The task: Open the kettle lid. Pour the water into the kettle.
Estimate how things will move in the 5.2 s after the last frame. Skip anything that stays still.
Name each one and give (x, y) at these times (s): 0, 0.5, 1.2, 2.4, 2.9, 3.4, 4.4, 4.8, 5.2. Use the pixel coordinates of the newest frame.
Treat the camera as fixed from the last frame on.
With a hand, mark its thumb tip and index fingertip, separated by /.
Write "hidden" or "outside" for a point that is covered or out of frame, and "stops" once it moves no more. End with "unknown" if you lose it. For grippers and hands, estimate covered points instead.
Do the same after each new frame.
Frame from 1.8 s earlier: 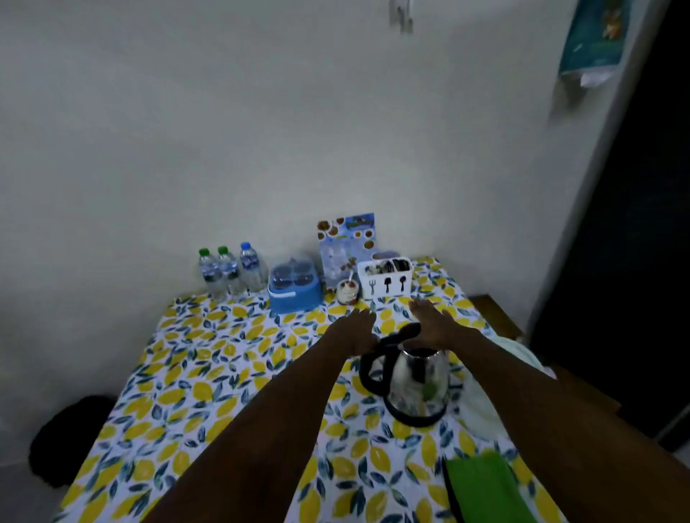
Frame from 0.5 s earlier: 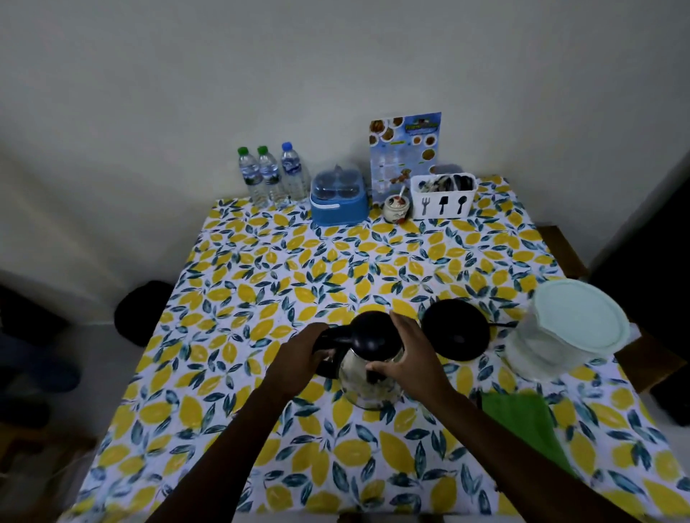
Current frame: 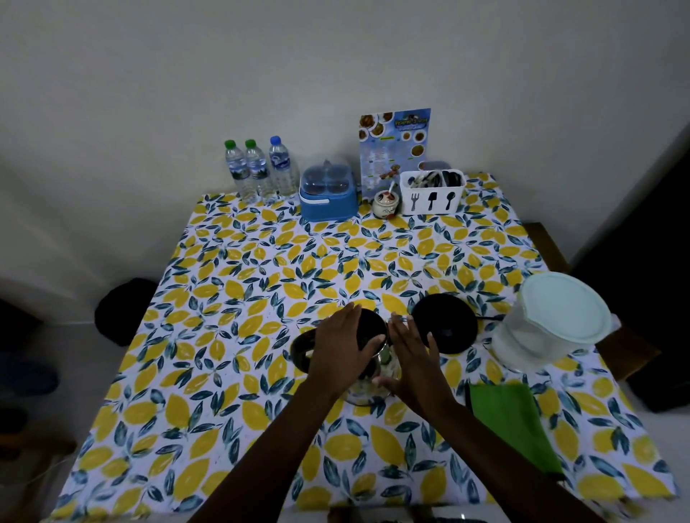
plastic water pitcher with mint lid: (553, 322) (553, 322) (553, 322) (565, 325) (520, 320) (443, 332) (436, 314) stops
left hand: (378, 329)/(358, 304) (319, 313)/(324, 297) (378, 332)/(379, 307) (564, 363)/(584, 320) (538, 355)/(544, 294) (468, 350)/(437, 287) (446, 331)/(403, 276) (444, 328)/(398, 277) (445, 332)/(397, 280)
right hand: (370, 377)/(391, 326) (367, 383)/(382, 326) (411, 370)/(430, 324) (601, 327)/(612, 358) (558, 313)/(573, 340) (467, 288)/(477, 310) (423, 265)/(447, 281) (415, 266)/(440, 273) (416, 267)/(443, 277)

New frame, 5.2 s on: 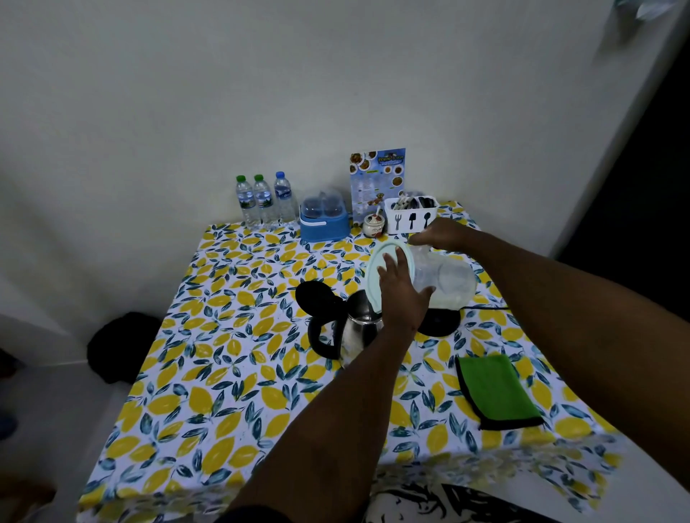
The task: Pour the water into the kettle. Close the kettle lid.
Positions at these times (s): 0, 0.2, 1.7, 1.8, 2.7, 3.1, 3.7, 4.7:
steel electric kettle with black lid and handle: (357, 329) (357, 329) (357, 329) (357, 329) (357, 329) (368, 334) (369, 342) (369, 320)
plastic water pitcher with mint lid: (425, 279) (425, 279) (491, 295) (497, 292) (506, 295) stops
green cloth with black edge: (497, 390) (497, 390) (497, 390) (497, 390) (497, 390) (497, 390) (497, 390) (493, 376)
left hand: (434, 288)/(395, 253) (434, 287)/(395, 253) (504, 301)/(512, 275) (510, 300)/(519, 277) (469, 297)/(469, 282) (337, 292)/(335, 278) (387, 306)/(376, 283) (452, 371)/(451, 351)
right hand: (408, 243)/(428, 250) (409, 243)/(429, 252) (521, 280)/(522, 293) (527, 280)/(527, 288) (503, 294)/(510, 273) (390, 335)/(405, 294) (384, 334)/(399, 301) (474, 407)/(479, 387)

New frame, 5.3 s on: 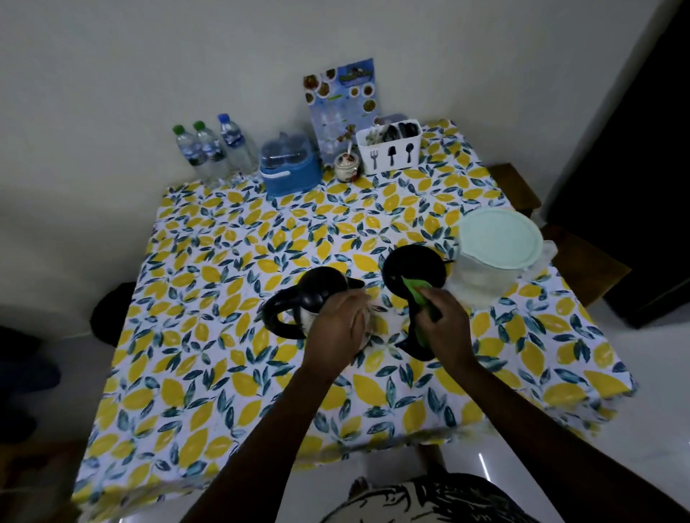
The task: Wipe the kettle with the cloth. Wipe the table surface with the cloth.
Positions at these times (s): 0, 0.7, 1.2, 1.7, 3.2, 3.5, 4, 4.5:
steel electric kettle with black lid and handle: (318, 302) (314, 332) (328, 319) (329, 316) (331, 306) (323, 272) stops
green cloth with black edge: (418, 307) (301, 281) (286, 285) (354, 309) (367, 318) (374, 308) (375, 315) (321, 348)
left hand: (354, 307)/(360, 292) (283, 308)/(281, 298) (281, 311)/(280, 302) (297, 306)/(299, 283) (290, 299)/(285, 283) (287, 275)/(280, 263) (297, 328)/(274, 305) (312, 409)/(272, 367)
right hand: (418, 309)/(415, 290) (296, 310)/(299, 287) (296, 268)/(317, 274) (362, 281)/(347, 287) (380, 318)/(381, 298) (389, 318)/(383, 297) (362, 329)/(371, 316) (330, 377)/(320, 360)

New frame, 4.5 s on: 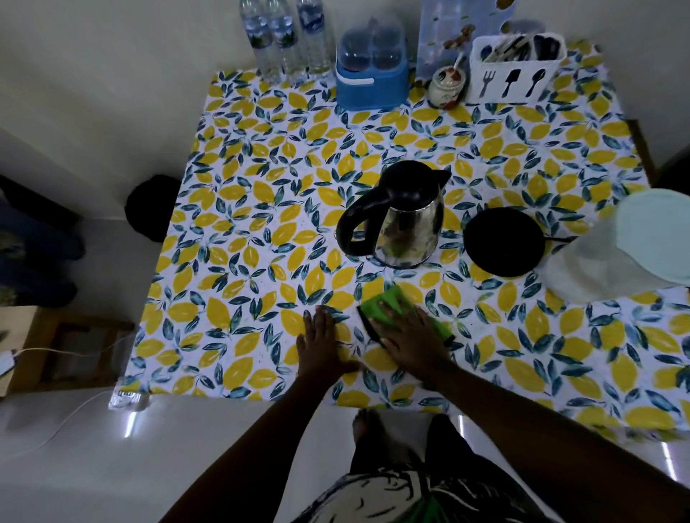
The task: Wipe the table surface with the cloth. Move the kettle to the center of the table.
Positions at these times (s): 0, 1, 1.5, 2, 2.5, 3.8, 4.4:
steel electric kettle with black lid and handle: (404, 217) (404, 217) (404, 217) (404, 217) (404, 217) (521, 214) (518, 219)
green cloth with black edge: (397, 315) (411, 310) (523, 324) (586, 355) (614, 371) stops
left hand: (364, 365)/(324, 312) (373, 360)/(355, 317) (430, 366)/(417, 329) (471, 362)/(448, 326) (420, 287)/(411, 263) (496, 192)/(493, 176) (506, 194)/(501, 178)
right hand: (386, 337)/(376, 316) (397, 319)/(399, 297) (479, 334)/(482, 311) (515, 360)/(517, 335) (462, 284)/(475, 244) (538, 221)/(582, 154) (534, 223)/(577, 169)

